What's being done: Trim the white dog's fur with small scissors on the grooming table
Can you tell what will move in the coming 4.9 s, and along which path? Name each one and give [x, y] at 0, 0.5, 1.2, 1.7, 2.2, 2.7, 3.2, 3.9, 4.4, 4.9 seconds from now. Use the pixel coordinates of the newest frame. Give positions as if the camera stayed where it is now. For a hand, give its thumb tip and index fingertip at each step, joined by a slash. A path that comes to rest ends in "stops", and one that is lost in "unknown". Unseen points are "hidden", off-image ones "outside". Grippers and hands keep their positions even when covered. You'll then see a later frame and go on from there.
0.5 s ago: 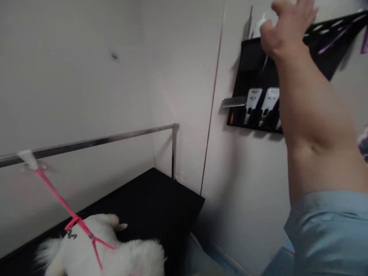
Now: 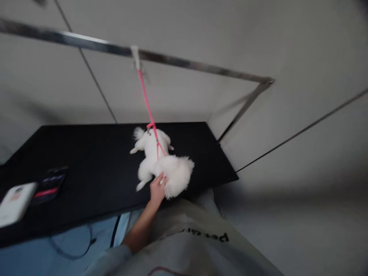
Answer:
small metal scissors: hidden [220, 196] [170, 181] [195, 185] [175, 196] [179, 198] [182, 199] [185, 202] [184, 202] [184, 193]
fluffy white dog: [161, 162] [158, 164] [152, 160] [158, 161] [157, 160] [158, 162] [162, 163] stops
left hand: [166, 179]/[166, 178] [167, 181]/[165, 175] [156, 181]/[159, 177] [162, 186]/[164, 179] [173, 186]/[173, 175] [171, 184]/[175, 176] [174, 183]/[178, 176] [176, 184]/[179, 176] [175, 183]/[179, 175] [179, 178]/[182, 173]

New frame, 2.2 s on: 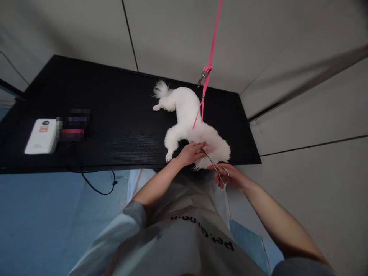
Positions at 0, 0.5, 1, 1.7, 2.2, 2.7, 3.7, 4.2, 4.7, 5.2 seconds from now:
small metal scissors: [214, 166] [218, 168] [221, 170] [223, 174] [222, 173] [229, 165] [231, 165] [229, 161] stops
fluffy white dog: [191, 123] [193, 125] [196, 127] [197, 127] [196, 128] [199, 127] [197, 124] stops
left hand: [205, 155]/[205, 144] [204, 151]/[209, 145] [207, 152]/[212, 146] [208, 153]/[212, 146] [209, 152]/[213, 145] [214, 148]/[219, 144] [220, 148]/[224, 143] stops
right hand: [217, 171]/[207, 169] [217, 176]/[210, 169] [218, 175]/[213, 175] [219, 180]/[213, 174] [217, 178]/[212, 174] [235, 162]/[222, 164] [235, 166]/[227, 160] [231, 163]/[225, 158] stops

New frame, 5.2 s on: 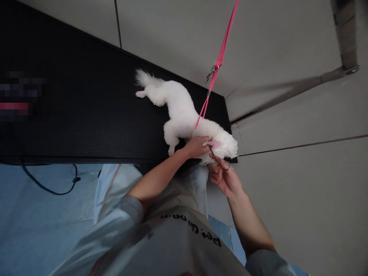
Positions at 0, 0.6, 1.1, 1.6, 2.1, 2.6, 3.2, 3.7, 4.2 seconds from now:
small metal scissors: [216, 159] [216, 159] [226, 163] [224, 162] [223, 163] [225, 160] [223, 161] [226, 162] [228, 165]
left hand: [209, 146]/[214, 140] [208, 147]/[214, 140] [215, 148]/[217, 141] [214, 149]/[215, 144] [214, 150]/[215, 145] [213, 151]/[215, 145] [209, 147]/[215, 146] [212, 148]/[214, 149] [212, 151]/[213, 150]
right hand: [220, 161]/[212, 155] [220, 163]/[212, 156] [230, 168]/[220, 159] [224, 166]/[217, 159] [226, 169]/[217, 160] [229, 165]/[218, 159] [227, 165]/[217, 160] [230, 165]/[219, 162] [233, 172]/[222, 165]

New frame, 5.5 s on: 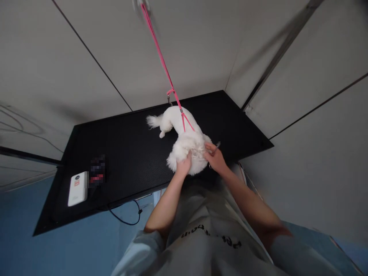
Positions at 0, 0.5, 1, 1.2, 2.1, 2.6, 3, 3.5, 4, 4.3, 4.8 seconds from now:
small metal scissors: [215, 149] [208, 147] [208, 147] [208, 149] [203, 156] [215, 160] [200, 172] [195, 174] [196, 176] [199, 171] [204, 171]
fluffy white dog: [186, 136] [190, 138] [188, 136] [190, 135] [192, 135] [190, 134] [189, 133] [192, 133] stops
left hand: [191, 152]/[192, 150] [190, 158]/[187, 152] [194, 155]/[191, 150] [199, 156]/[194, 150] [199, 160]/[197, 147] [200, 157]/[197, 150] [196, 155]/[193, 150] [200, 154]/[195, 147] [200, 156]/[196, 145] [203, 157]/[198, 146] [205, 156]/[199, 146]
right hand: [204, 151]/[203, 145] [199, 151]/[201, 155] [199, 149]/[199, 151] [199, 152]/[202, 147] [199, 157]/[200, 154] [204, 162]/[205, 162] [200, 174]/[193, 174] [189, 178]/[190, 173] [189, 180]/[191, 175] [192, 178]/[194, 172] [199, 178]/[199, 172]

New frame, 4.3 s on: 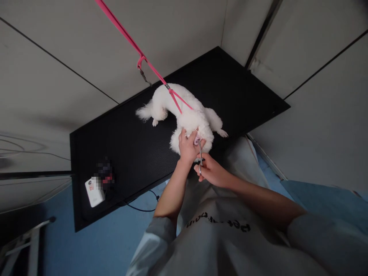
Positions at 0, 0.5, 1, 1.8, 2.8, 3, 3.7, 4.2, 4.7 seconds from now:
small metal scissors: [201, 159] [207, 157] [207, 155] [209, 155] [206, 139] [207, 136] [210, 120] [209, 133] [204, 136]
left hand: [204, 140]/[197, 130] [206, 139]/[198, 129] [207, 139]/[197, 130] [207, 139]/[196, 129] [200, 130]/[202, 121] [198, 122]/[202, 123] [191, 182]/[189, 173] [190, 130]/[192, 128] [193, 138]/[188, 132]
right hand: [194, 167]/[195, 160] [202, 166]/[202, 159] [203, 165]/[203, 159] [203, 166]/[205, 161] [205, 153]/[204, 137] [207, 148]/[207, 133] [200, 130]/[204, 124] [199, 144]/[202, 137] [197, 146]/[200, 140]

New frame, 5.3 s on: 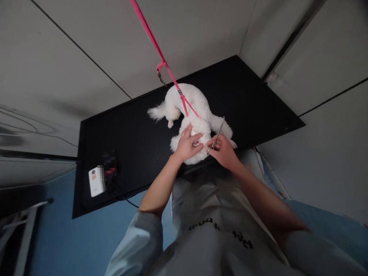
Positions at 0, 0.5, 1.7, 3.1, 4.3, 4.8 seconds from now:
small metal scissors: [218, 135] [211, 146] [220, 142] [214, 148] stops
fluffy white dog: [193, 119] [195, 118] [199, 118] [196, 115] [200, 112] [203, 113]
left hand: [203, 146]/[202, 136] [207, 146]/[205, 140] [207, 142]/[208, 135] [203, 142]/[201, 135] [210, 136]/[208, 128] [216, 134]/[212, 126]
right hand: [206, 150]/[212, 142] [206, 153]/[208, 145] [208, 143]/[205, 143] [207, 157]/[208, 148] [220, 160]/[217, 146] [213, 162]/[215, 149]

